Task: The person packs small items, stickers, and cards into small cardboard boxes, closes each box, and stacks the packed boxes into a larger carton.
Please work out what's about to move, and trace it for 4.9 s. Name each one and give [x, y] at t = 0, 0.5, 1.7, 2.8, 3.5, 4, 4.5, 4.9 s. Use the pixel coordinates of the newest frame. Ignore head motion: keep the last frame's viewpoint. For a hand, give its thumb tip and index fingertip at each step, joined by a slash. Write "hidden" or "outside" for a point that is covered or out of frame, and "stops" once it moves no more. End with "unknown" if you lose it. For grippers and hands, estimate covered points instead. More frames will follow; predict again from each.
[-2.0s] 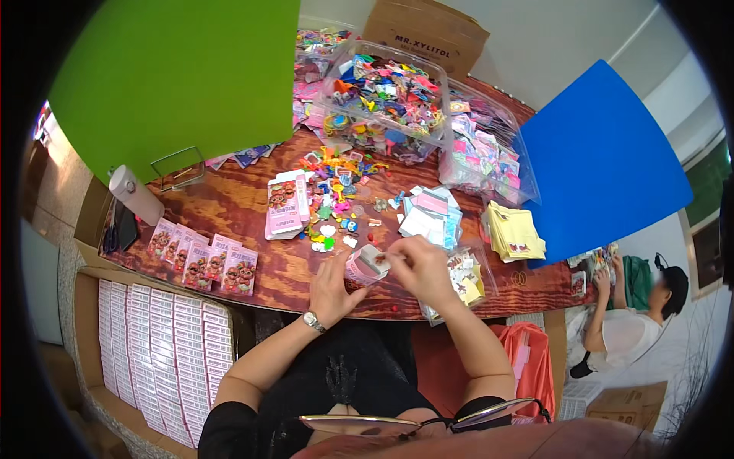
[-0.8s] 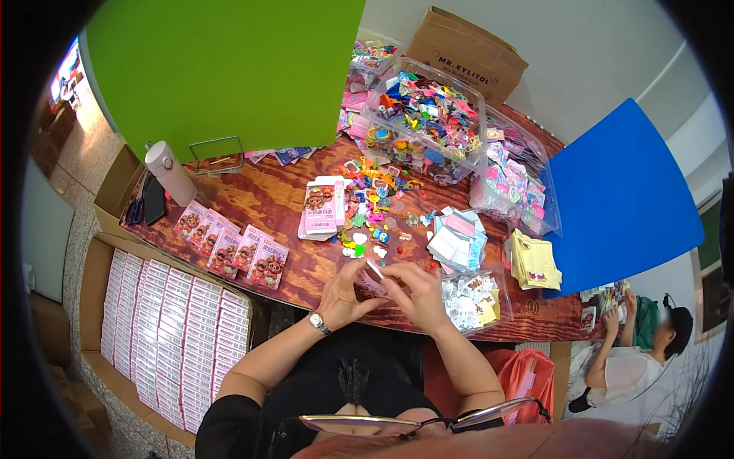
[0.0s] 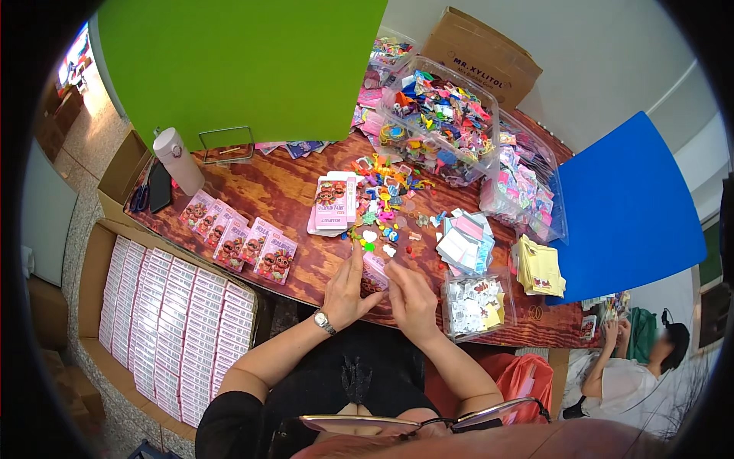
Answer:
pink printed cardboard box: [374, 273] [355, 271] [275, 248] [278, 262] stops
pink printed cardboard box: [333, 201] [333, 201] [332, 201] [355, 250] [353, 262] [341, 263] [346, 265] [370, 229]
left hand: [381, 293]/[357, 241] [366, 290]/[340, 241] [301, 268]/[279, 232] [362, 269]/[342, 233] [362, 273]/[346, 235] [356, 276]/[342, 233] [358, 279]/[357, 235] [375, 285]/[350, 242]
right hand: [393, 282]/[393, 264] [367, 285]/[364, 262] [334, 232]/[334, 207] [361, 268]/[364, 253] [369, 260]/[367, 247] [366, 272]/[366, 250] [367, 267]/[367, 242] [401, 239]/[400, 224]

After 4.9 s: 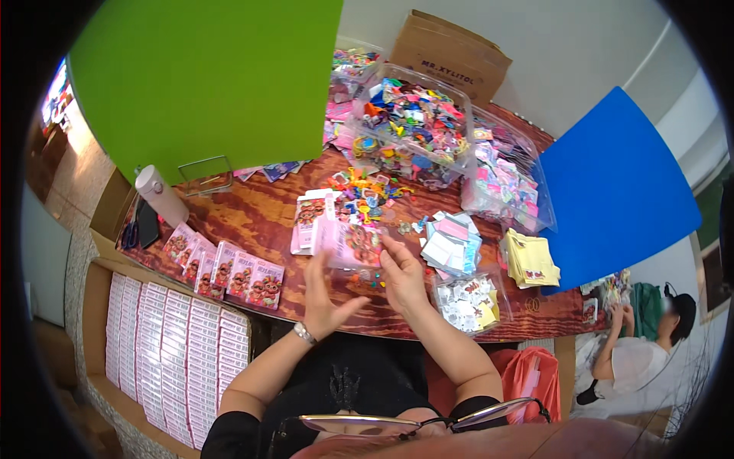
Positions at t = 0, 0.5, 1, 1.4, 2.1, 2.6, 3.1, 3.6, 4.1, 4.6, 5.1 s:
pink printed cardboard box: [351, 244] [354, 252] [357, 242] [345, 277] [353, 278] [348, 272] [350, 280] [344, 280] [344, 277] [348, 275] [351, 273]
white and pale blue card: [442, 252] [442, 252] [442, 252] [442, 252] [441, 248] [430, 234] [362, 270] [348, 270] hidden hidden hidden
left hand: [362, 298]/[331, 259] [344, 288]/[341, 267] [338, 286]/[316, 254] [364, 314]/[355, 253] [369, 307]/[347, 265] [363, 294]/[336, 262] [358, 299]/[335, 267] [355, 301]/[332, 266] [352, 300]/[330, 263] [352, 300]/[331, 261] [360, 296]/[335, 262]
right hand: [384, 250]/[382, 235] [368, 257]/[357, 224] [373, 252]/[367, 235] [372, 271]/[367, 266] [441, 239]/[450, 230] [445, 223]/[447, 222] [380, 261]/[380, 255] [365, 282]/[357, 270] [418, 230]/[418, 216] [422, 220]/[417, 214] [382, 247]/[374, 230]

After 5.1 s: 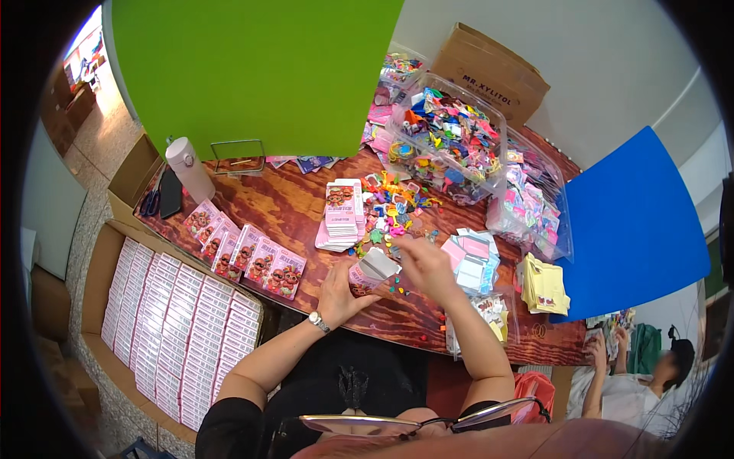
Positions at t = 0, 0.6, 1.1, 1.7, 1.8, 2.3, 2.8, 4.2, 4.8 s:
pink printed cardboard box: [370, 273] [393, 288] stops
left hand: [376, 297]/[356, 260] [392, 314]/[383, 270] [391, 316]/[383, 271] [395, 320]/[390, 273] [395, 320]/[390, 273] [397, 320]/[393, 274] [397, 320]/[392, 275] [401, 316]/[384, 267] [394, 316]/[389, 276]
right hand: [406, 252]/[401, 234] [471, 307]/[477, 301] [499, 303]/[502, 300] [486, 307]/[492, 302] [486, 304]/[492, 303] [503, 301]/[506, 298] [487, 301]/[493, 298] [407, 307]/[417, 290] [393, 310]/[395, 291]

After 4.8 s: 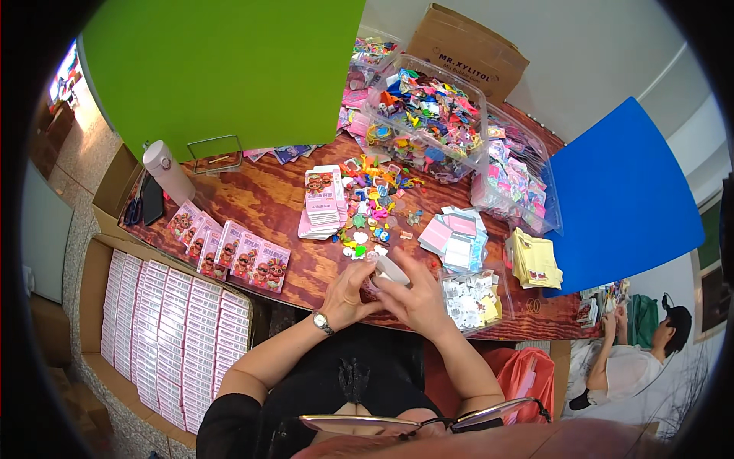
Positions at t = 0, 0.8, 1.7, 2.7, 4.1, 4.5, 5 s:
pink printed cardboard box: [383, 278] [374, 273] [368, 274] [360, 277] [272, 267] stops
pink printed cardboard box: [322, 189] [322, 189] [322, 189] [322, 189] [332, 218] [328, 247] [352, 264]
left hand: [384, 301]/[374, 261] [383, 300]/[366, 261] [378, 299]/[354, 247] [373, 297]/[336, 245] [315, 255]/[289, 226] [353, 261]/[327, 235] [357, 281]/[346, 252]
right hand: [382, 296]/[382, 276] [387, 288]/[388, 273] [381, 276]/[379, 264] [369, 285]/[370, 256] [344, 257]/[339, 245] [351, 305]/[341, 297] [354, 282]/[352, 262]

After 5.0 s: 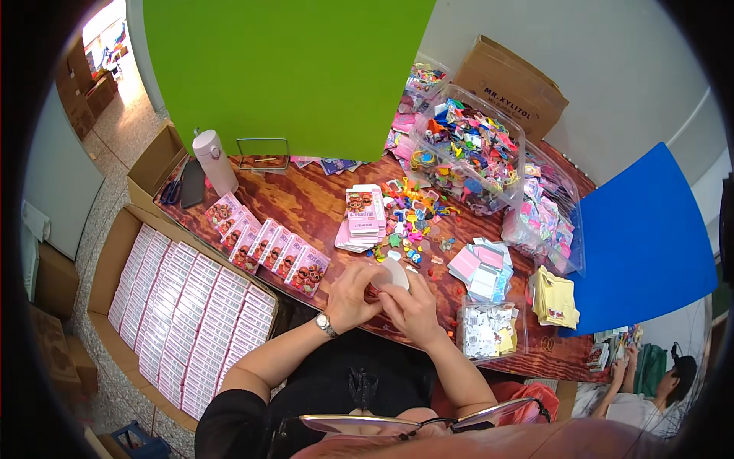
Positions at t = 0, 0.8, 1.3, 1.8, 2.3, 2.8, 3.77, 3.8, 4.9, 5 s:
pink printed cardboard box: [385, 279] [373, 280] [370, 284] [380, 286] [388, 288] [387, 275] [375, 279] stops
pink card with pale border: [464, 264] [464, 264] [464, 264] [464, 264] [461, 265] [430, 261] [384, 273] [385, 272] hidden hidden
left hand: [386, 297]/[380, 267] [379, 296]/[369, 252] [379, 301]/[374, 257] [396, 310]/[385, 255] [396, 320]/[385, 269] [391, 297]/[376, 264] [373, 297]/[362, 266] [374, 298]/[365, 266] [383, 296]/[367, 261] [382, 296]/[366, 262]
right hand: [383, 297]/[385, 277] [389, 288]/[388, 275] [388, 297]/[392, 276] [399, 284]/[396, 266] [462, 265]/[475, 256] [460, 263]/[461, 261] [406, 270]/[407, 253] [412, 259]/[415, 243] [415, 244]/[422, 234] [413, 246]/[420, 236]

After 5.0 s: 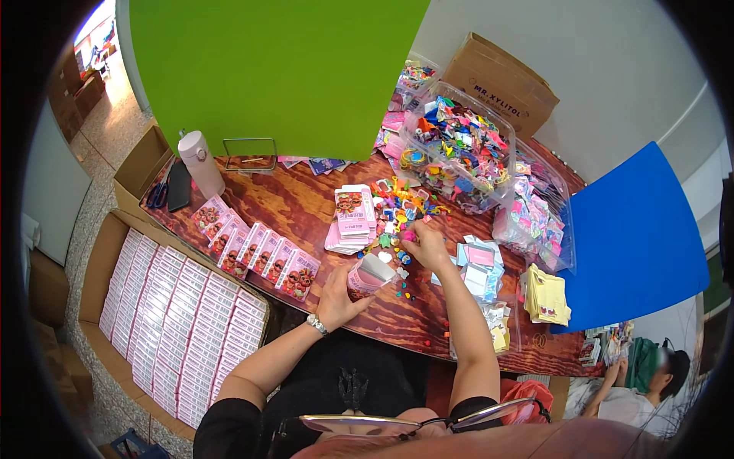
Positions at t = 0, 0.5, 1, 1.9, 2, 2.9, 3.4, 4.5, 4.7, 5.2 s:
pink printed cardboard box: [369, 277] [379, 281] [375, 274] [371, 276] [370, 276] [372, 283] [359, 284] [365, 284] [386, 282] [379, 290]
left hand: [372, 297]/[356, 263] [383, 301]/[371, 264] [379, 274]/[386, 263] [361, 276]/[390, 272] [361, 278]/[388, 272] [354, 276]/[352, 242] [349, 277]/[351, 260] [368, 297]/[357, 257] [389, 320]/[372, 251] [398, 319]/[387, 274]
right hand: [402, 245]/[409, 234] [398, 281]/[394, 257] [386, 311]/[401, 293] [378, 310]/[395, 303] [376, 309]/[395, 301] [393, 295]/[402, 273] [392, 305]/[394, 288] [377, 292]/[381, 275] [389, 294]/[386, 275] [459, 312]/[464, 301]

